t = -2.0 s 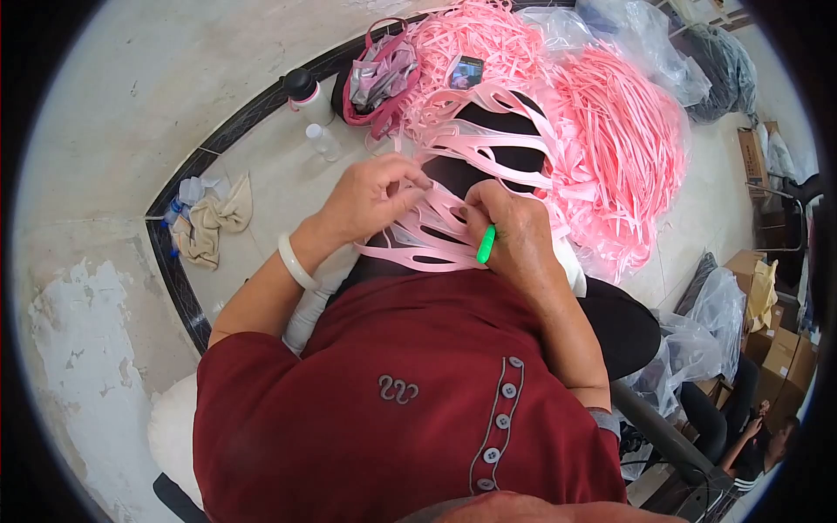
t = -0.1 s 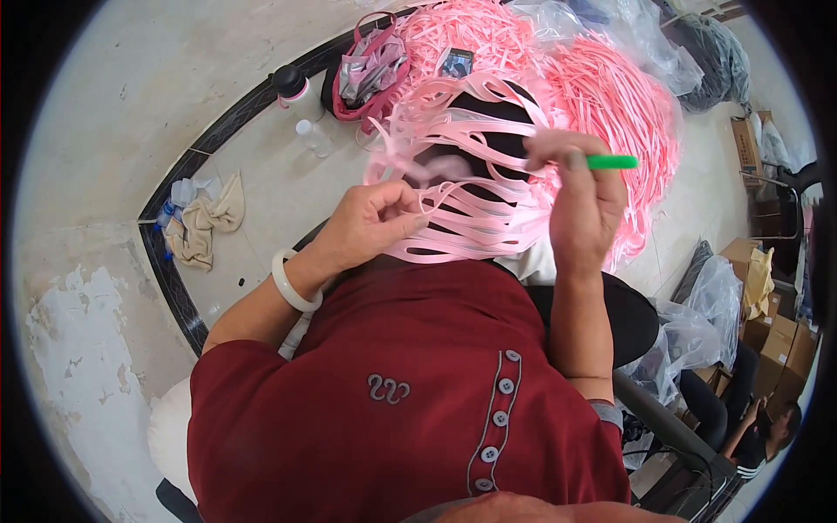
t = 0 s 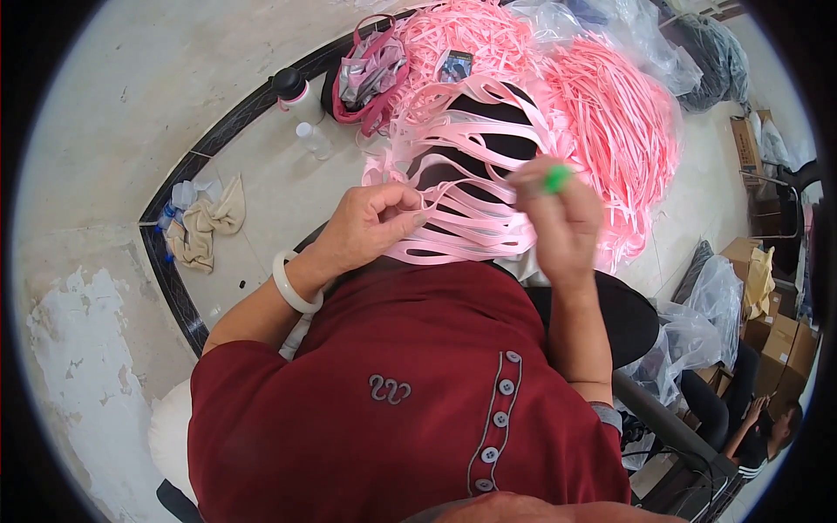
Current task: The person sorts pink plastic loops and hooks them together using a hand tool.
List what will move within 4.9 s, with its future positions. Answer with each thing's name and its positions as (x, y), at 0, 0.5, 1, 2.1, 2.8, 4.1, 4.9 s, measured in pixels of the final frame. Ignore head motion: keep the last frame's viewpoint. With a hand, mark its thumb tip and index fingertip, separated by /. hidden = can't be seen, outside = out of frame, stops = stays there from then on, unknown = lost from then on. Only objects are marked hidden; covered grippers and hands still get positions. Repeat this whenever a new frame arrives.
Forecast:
green-handled hook tool: (555, 179) (425, 221) (438, 220) (434, 201) (428, 245) (518, 200) (523, 198)
pink looped strap piece: (460, 194) (438, 193) (429, 200) (425, 187) (453, 196) (442, 208) (442, 208)
pink looped strap piece: (467, 144) (467, 144) (467, 144) (467, 144) (467, 144) (459, 166) (462, 161)
left hand: (418, 220)/(416, 214) (403, 180)/(403, 178) (414, 206)/(421, 197) (432, 107)/(444, 116) (425, 92)/(419, 93) (416, 168)/(411, 175) (440, 146)/(439, 125)
right hand: (525, 180)/(513, 183) (443, 225)/(443, 216) (446, 226)/(440, 212) (422, 210)/(424, 198) (426, 245)/(429, 234) (497, 207)/(507, 199) (502, 199)/(510, 194)

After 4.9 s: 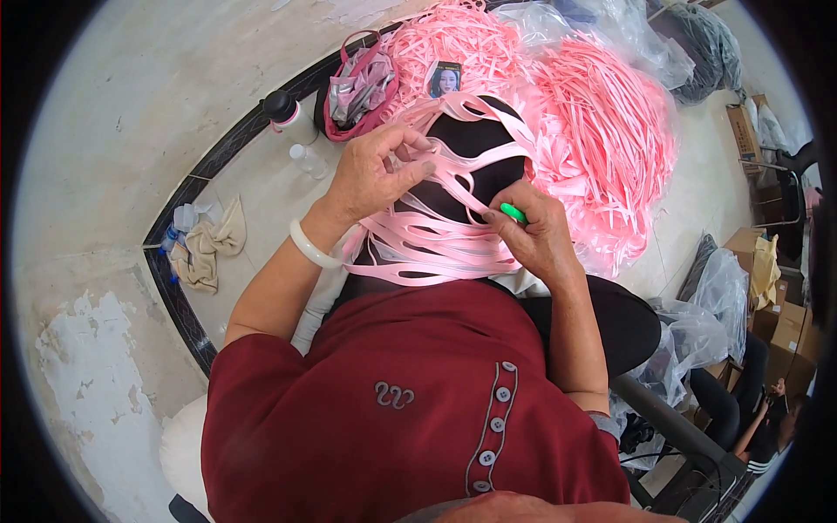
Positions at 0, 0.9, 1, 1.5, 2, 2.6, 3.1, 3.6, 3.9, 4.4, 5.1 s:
green-handled hook tool: (513, 213) (501, 223) (499, 224) (472, 167) (486, 174) (526, 171) (516, 175) (502, 193) (578, 142) (454, 200) (489, 227)
pink looped strap piece: (447, 180) (429, 184) (428, 185) (426, 159) (442, 165) (446, 175) (442, 178) (437, 177) (467, 195) (454, 185) (460, 197)
left hand: (426, 165)/(424, 144) (280, 91)/(279, 96) (278, 92)/(275, 99) (310, 42)/(316, 49) (419, 170)/(421, 154) (426, 178)/(418, 173) (420, 177)/(415, 174) (425, 179)/(416, 179) (438, 216)/(428, 208) (446, 219)/(447, 165) (455, 182)/(450, 189)
right hand: (491, 216)/(499, 209) (483, 217)/(491, 205) (488, 223)/(489, 205) (460, 164)/(464, 145) (468, 172)/(471, 158) (485, 167)/(483, 165) (474, 175)/(471, 171) (460, 180)/(456, 177) (535, 132)/(528, 130) (448, 204)/(456, 201) (471, 227)/(467, 213)

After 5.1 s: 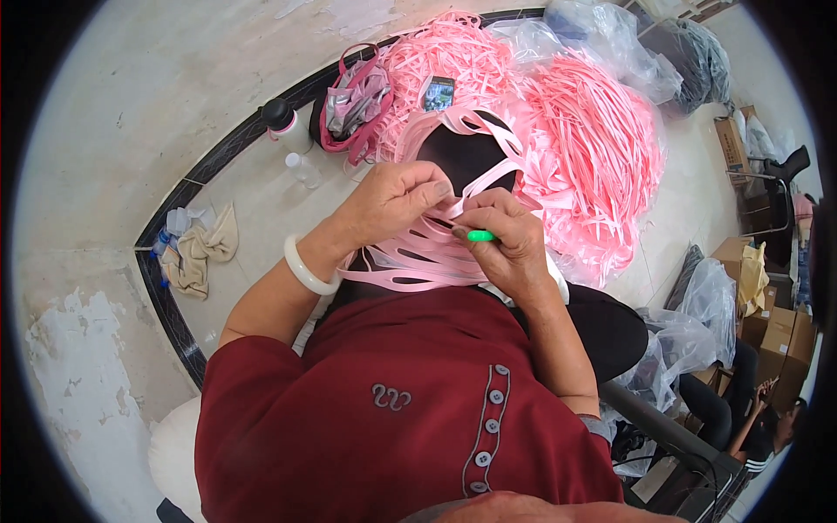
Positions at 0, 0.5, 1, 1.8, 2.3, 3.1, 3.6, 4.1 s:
green-handled hook tool: (480, 235) (498, 245) (455, 225) (478, 265) (506, 217) (523, 226) (515, 221) (447, 219)
pink looped strap piece: (452, 207) (447, 207) (437, 202) (426, 229) (426, 229) hidden hidden hidden
pink looped strap piece: hidden hidden hidden (438, 174) (454, 191) (436, 192) (435, 197) (422, 199)
left hand: (448, 192)/(443, 199) (412, 114)/(423, 137) (432, 133)/(448, 150) (417, 104)/(408, 98) (417, 190)/(418, 169) (408, 168)/(416, 157) (404, 175)/(416, 172) (413, 184)/(433, 177)
right hand: (463, 235)/(459, 221) (471, 239)/(479, 227) (430, 212)/(453, 189) (452, 241)/(451, 204) (491, 211)/(497, 193) (490, 221)/(486, 217) (484, 213)/(485, 200) (435, 211)/(442, 196)

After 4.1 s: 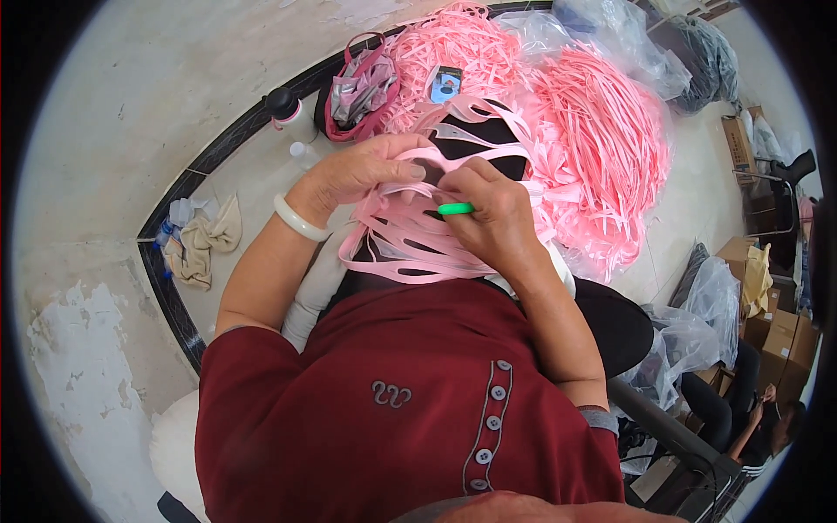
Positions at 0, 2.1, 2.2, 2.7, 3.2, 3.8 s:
green-handled hook tool: (455, 209) (458, 202) (463, 201) (486, 200) (533, 210) (524, 214)
pink looped strap piece: (430, 188) (413, 179) (416, 180) (443, 204) stops
left hand: (421, 173)/(442, 166) (254, 93)/(258, 90) (280, 96)/(285, 93) (420, 201)/(417, 197) (427, 215)/(428, 210) (429, 216)/(426, 216)
right hand: (444, 200)/(450, 185) (452, 198)/(454, 191) (452, 197)/(455, 191) (459, 190)/(462, 185) (523, 177)/(475, 188) (494, 183)/(462, 197)

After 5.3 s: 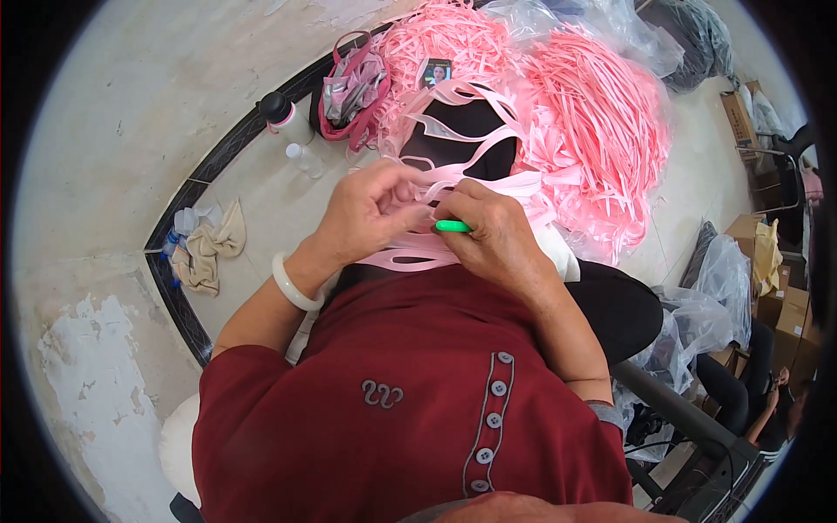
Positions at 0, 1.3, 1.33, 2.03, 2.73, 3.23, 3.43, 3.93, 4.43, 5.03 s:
green-handled hook tool: (452, 226) (418, 243) (414, 249) (537, 155) (558, 199) (563, 246) (559, 222) (452, 219) (549, 173) (532, 182)
pink looped strap piece: (435, 191) (403, 201) (400, 199) (431, 199) hidden hidden hidden hidden hidden hidden
pink looped strap piece: (436, 157) (436, 157) (436, 157) (436, 157) (455, 151) (448, 201) (446, 199) (430, 183) (435, 180) (438, 178)
pink looped strap piece: hidden hidden hidden (463, 124) (463, 124) (463, 124) (463, 124) (463, 124) (455, 131) (443, 139)
left hand: (417, 204)/(415, 193) (394, 109)/(411, 116) (393, 108)/(410, 116) (385, 145)/(386, 143) (417, 150)/(407, 138) (388, 184)/(390, 179) (385, 191)/(389, 184) (387, 197)/(387, 192) (391, 178)/(393, 165) (407, 122)/(415, 134)
right hand: (446, 230)/(446, 217) (416, 224)/(418, 214) (416, 231)/(417, 222) (515, 141)/(517, 118) (526, 194)/(532, 188) (534, 251)/(535, 244) (530, 214)/(532, 195) (452, 209)/(441, 185) (518, 159)/(524, 136) (501, 170)/(504, 147)

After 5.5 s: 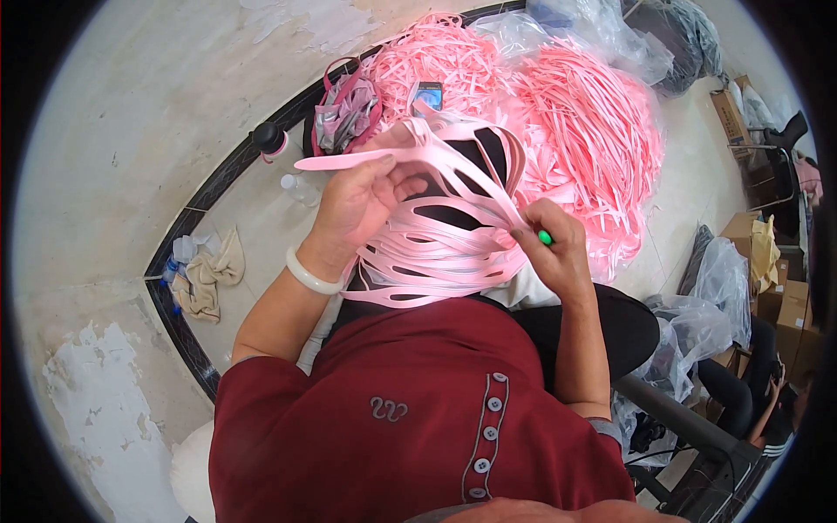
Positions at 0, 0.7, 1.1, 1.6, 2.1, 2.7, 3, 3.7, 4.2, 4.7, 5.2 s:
green-handled hook tool: (544, 238) (518, 272) (443, 244) (550, 101) (448, 136) (412, 252) (411, 268) (411, 161) (500, 197) (487, 213) (488, 218)
pink looped strap piece: (442, 162) (430, 245) (410, 225) (419, 214) (385, 176) (368, 190) (372, 191) (383, 210) (391, 203) (390, 209) (388, 211)
left hand: (389, 153)/(412, 128) (395, 214)/(410, 200) (402, 223)/(410, 211) (393, 231)/(393, 226) (377, 150)/(384, 143) (315, 125)/(322, 137) (337, 126)/(347, 134) (406, 224)/(391, 179) (403, 217)/(395, 178) (400, 220)/(392, 184) (400, 224)/(392, 186)
right hand: (518, 229)/(527, 223) (490, 276)/(495, 253) (435, 238)/(430, 216) (501, 90)/(491, 92) (408, 132)/(413, 118) (411, 248)/(408, 239) (410, 257)/(409, 250) (374, 175)/(381, 195) (486, 159)/(452, 189) (460, 187)/(437, 212) (460, 192)/(436, 218)

